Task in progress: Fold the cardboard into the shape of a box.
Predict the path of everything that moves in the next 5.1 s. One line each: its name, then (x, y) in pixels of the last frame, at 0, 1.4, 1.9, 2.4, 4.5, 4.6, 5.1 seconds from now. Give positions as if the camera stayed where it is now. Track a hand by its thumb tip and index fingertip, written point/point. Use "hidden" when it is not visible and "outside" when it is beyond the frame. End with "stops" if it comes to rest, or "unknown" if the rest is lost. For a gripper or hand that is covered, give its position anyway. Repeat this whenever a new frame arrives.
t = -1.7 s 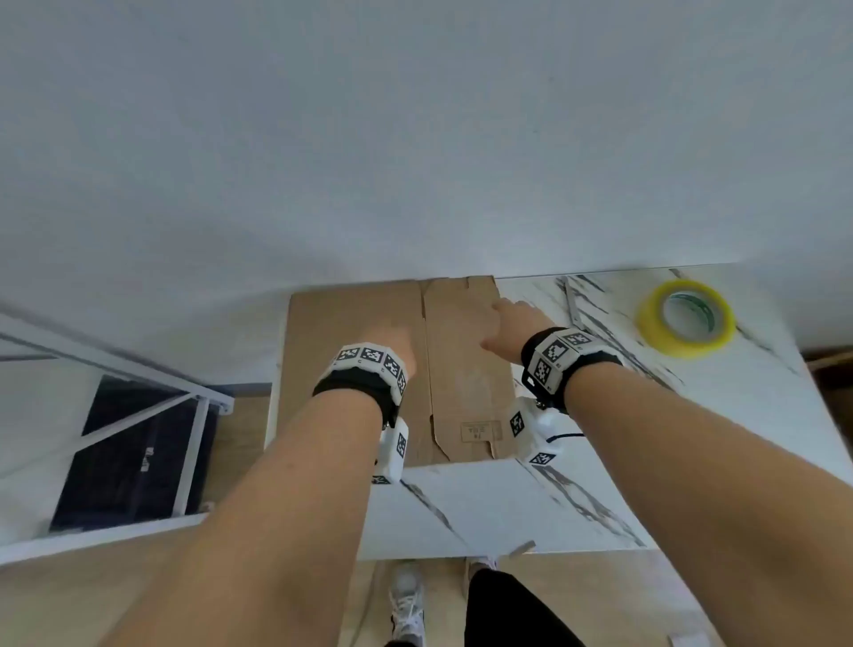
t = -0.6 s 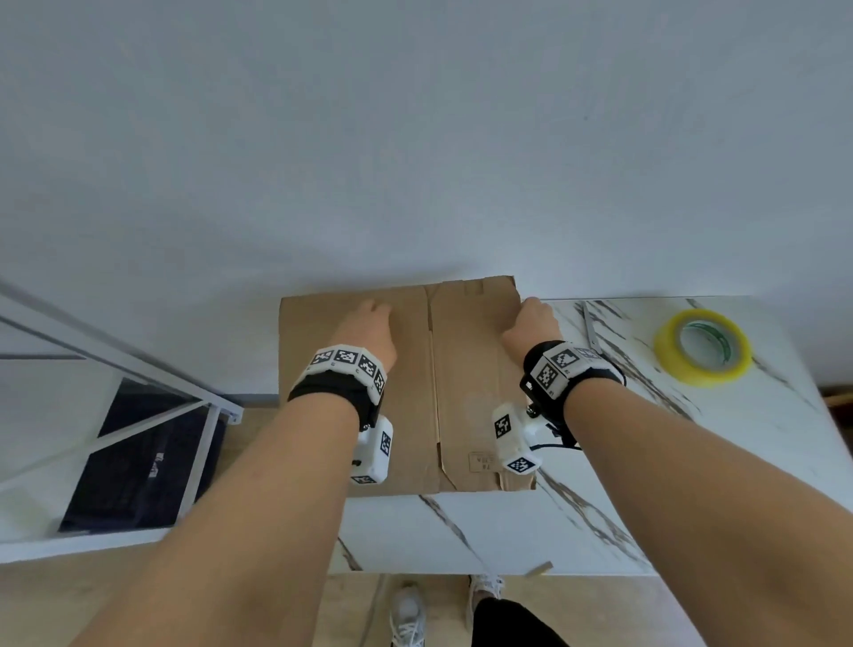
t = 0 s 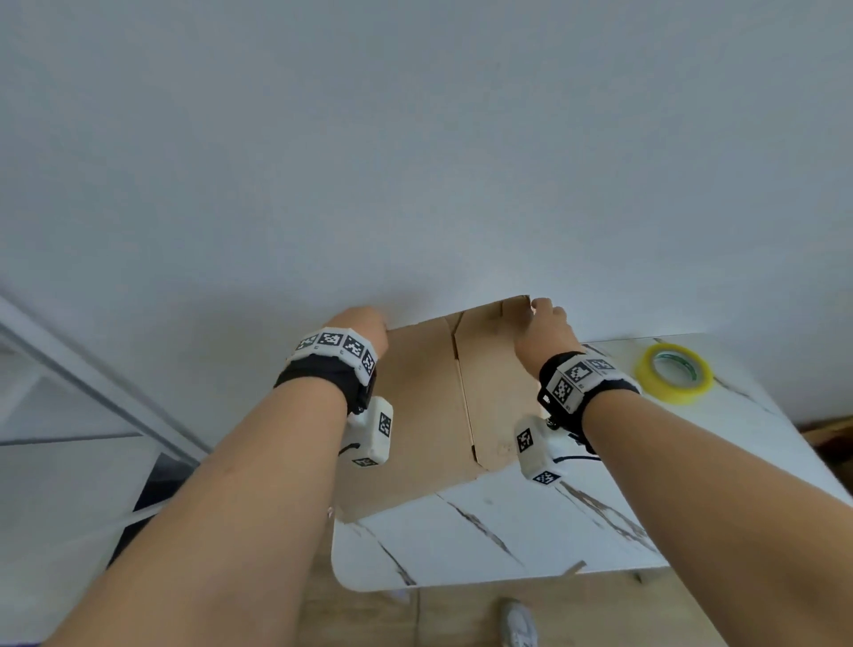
brown cardboard box: (429, 400) (523, 432) (527, 423) (526, 411) (536, 382) stops
left hand: (376, 343)/(378, 350) (486, 373)/(483, 383) (487, 368)/(482, 375) (428, 351)/(427, 356) (454, 343)/(441, 344) (452, 336)/(441, 339) (442, 365)/(444, 372)
right hand: (535, 336)/(533, 309) (542, 352)/(556, 367) (563, 375)/(565, 386) (603, 365)/(613, 366) (628, 360)/(615, 334) (628, 363)/(616, 335) (625, 359)/(606, 325)

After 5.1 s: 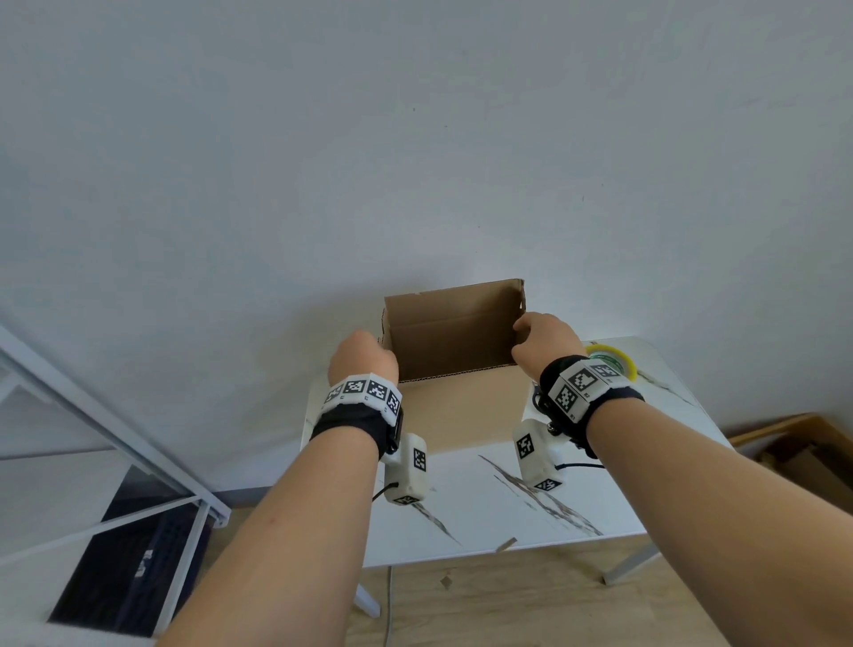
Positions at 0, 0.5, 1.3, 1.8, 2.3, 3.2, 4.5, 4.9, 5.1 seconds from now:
left hand: (373, 356)/(376, 363) (387, 364)/(395, 350) (400, 354)/(416, 356) (394, 359)/(398, 364) (391, 356)/(392, 366) (423, 361)/(396, 345) (445, 370)/(396, 341) (442, 378)/(390, 341) (437, 370)/(385, 337)
right hand: (530, 348)/(518, 321) (531, 354)/(513, 312) (524, 344)/(514, 317) (506, 331)/(507, 324) (532, 338)/(519, 353) (500, 338)/(517, 345) (494, 347)/(505, 326) (494, 359)/(499, 349) (487, 368)/(483, 355)

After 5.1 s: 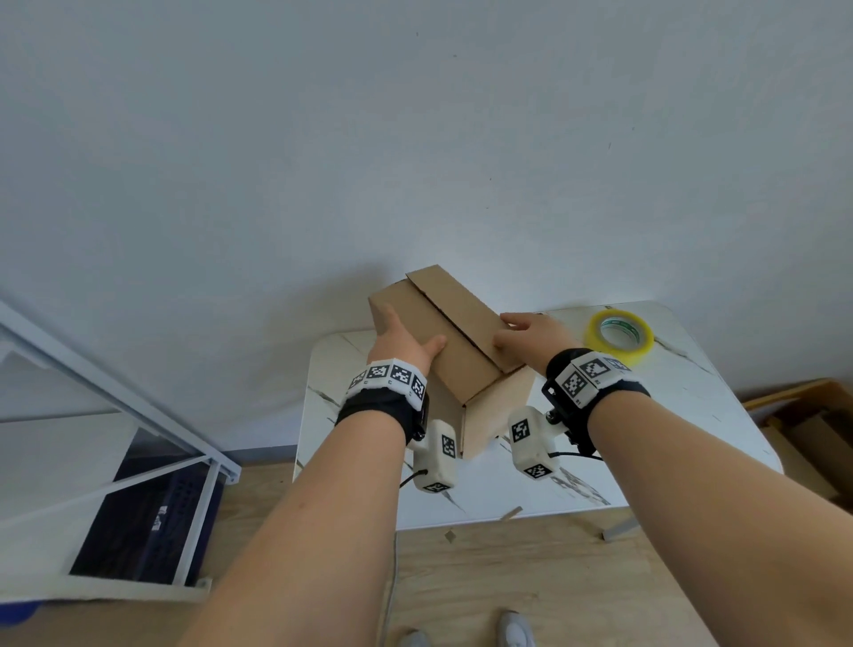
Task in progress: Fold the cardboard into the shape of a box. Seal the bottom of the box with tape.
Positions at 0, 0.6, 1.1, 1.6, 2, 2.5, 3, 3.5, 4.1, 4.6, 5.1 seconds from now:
brown cardboard box: (453, 350) (463, 343) (462, 344) (469, 327) (483, 317) (488, 308) (488, 308) (482, 303) stops
left hand: (443, 339)/(388, 304) (450, 334)/(426, 309) (444, 331)/(431, 306) (457, 313)/(440, 289) (477, 313)/(476, 285) (484, 313)/(480, 302) (499, 304)/(483, 287) (576, 285)/(572, 257) (609, 344)/(611, 329) (579, 346)/(580, 332) (599, 333)/(599, 321)
right hand: (497, 338)/(492, 323) (494, 334)/(509, 303) (494, 337)/(489, 304) (499, 318)/(515, 287) (507, 313)/(520, 285) (542, 319)/(530, 316) (560, 318)/(551, 336) (634, 323)/(617, 318) (654, 348)/(639, 332) (631, 357)/(615, 351) (636, 345)/(633, 351)

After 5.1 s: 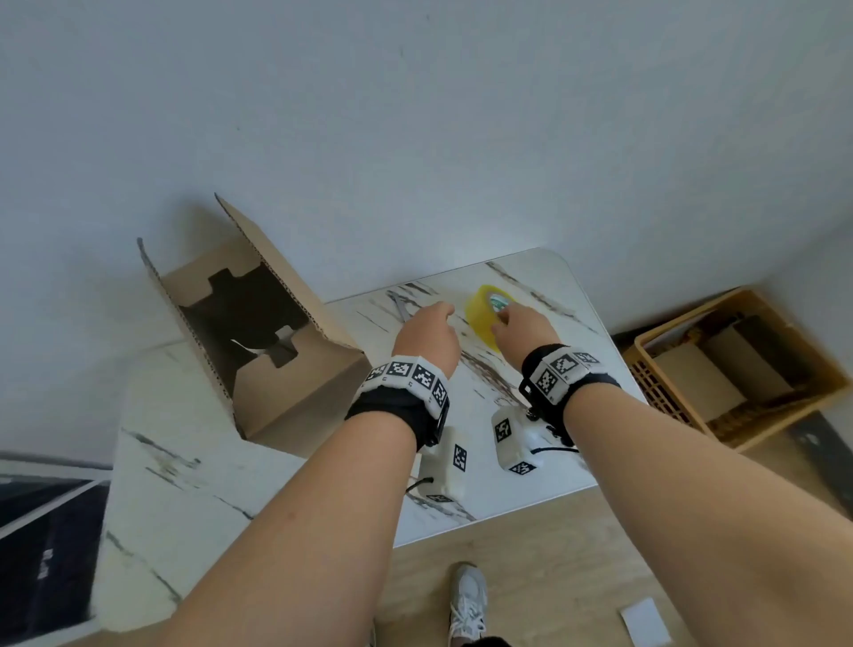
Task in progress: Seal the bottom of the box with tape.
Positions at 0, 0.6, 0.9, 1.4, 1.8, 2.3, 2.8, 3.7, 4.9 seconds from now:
yellow tape roll: (490, 316) (483, 315) (474, 311) (477, 314) (482, 315) (487, 316) (501, 331) (494, 307) (495, 293)
left hand: (443, 323)/(450, 303) (478, 295)/(454, 267) (475, 285)/(446, 254) (464, 271)/(435, 246) (483, 293)/(450, 244) (488, 288)/(455, 243) (497, 314)/(476, 254) (496, 284)/(489, 230) (495, 272)/(491, 221)
right hand: (498, 325)/(498, 331) (496, 310)/(488, 321) (499, 309)/(484, 309) (504, 321)/(488, 332) (513, 333)/(487, 316) (525, 333)/(496, 317) (536, 339)/(525, 345) (522, 306)/(519, 314) (516, 279)/(503, 277)

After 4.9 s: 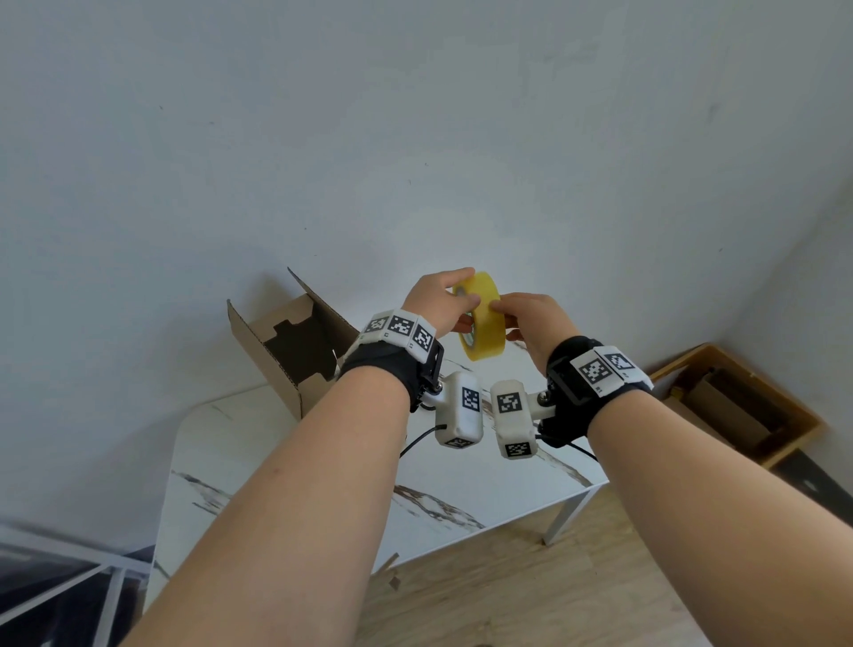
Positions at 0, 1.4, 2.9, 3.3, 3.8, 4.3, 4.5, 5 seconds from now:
brown cardboard box: (296, 347) (296, 347) (296, 347) (296, 347) (296, 347) (300, 386) (290, 389) (292, 387)
yellow tape roll: (480, 316) (498, 330) (506, 365) (494, 354) (413, 312) (333, 312) (319, 321) (302, 317)
left hand: (477, 299)/(473, 270) (477, 298)/(479, 299) (459, 302)/(462, 313) (446, 280)/(443, 295) (280, 270)/(300, 257) (256, 336)/(253, 316) (250, 337)/(263, 335) (283, 356)/(268, 328)
right hand: (493, 305)/(485, 307) (501, 324)/(490, 320) (495, 319)/(489, 320) (478, 300)/(470, 304) (404, 246)/(397, 256) (315, 245)/(312, 255) (300, 256)/(298, 266) (281, 256)/(288, 272)

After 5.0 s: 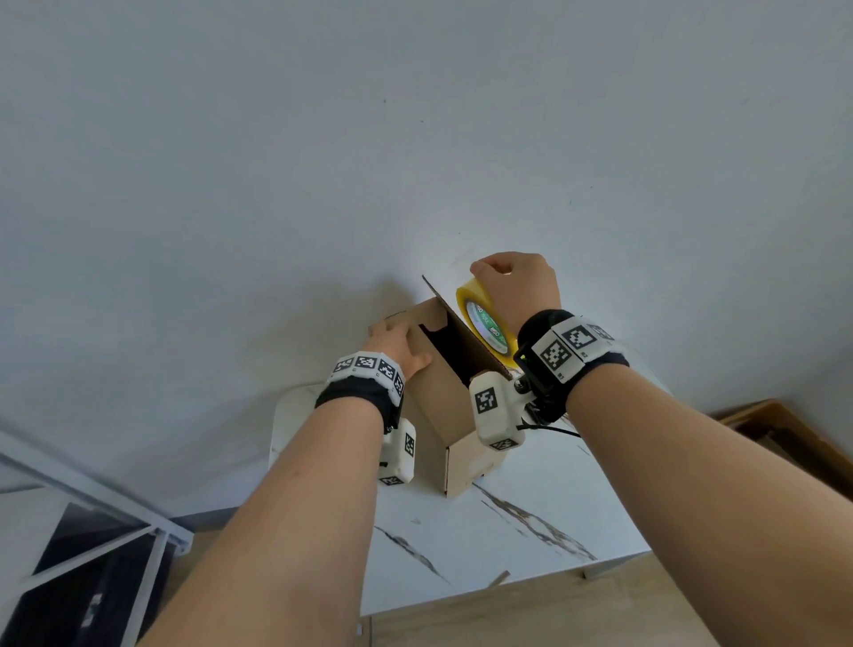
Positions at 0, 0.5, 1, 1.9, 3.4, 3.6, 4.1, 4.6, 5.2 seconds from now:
brown cardboard box: (443, 390) (441, 395) (441, 400) (450, 413) (452, 410) (452, 410) (458, 405) (459, 403) (452, 399)
yellow tape roll: (488, 324) (469, 339) (466, 338) (457, 354) (443, 338) (449, 340) (478, 359) (471, 352) (459, 349)
left hand: (428, 357)/(407, 326) (400, 341)/(403, 307) (415, 347)/(408, 318) (406, 356)/(401, 337) (391, 318)/(393, 326) (395, 321)/(396, 328) (389, 328)/(390, 325) (389, 337)/(391, 352) (392, 343)/(382, 354)
right hand: (483, 262)/(478, 278) (463, 280)/(456, 292) (455, 285)/(462, 292) (433, 311)/(448, 325) (441, 296)/(461, 302) (437, 298)/(450, 315) (445, 329)/(476, 334) (451, 311)/(466, 330) (447, 319)/(456, 328)

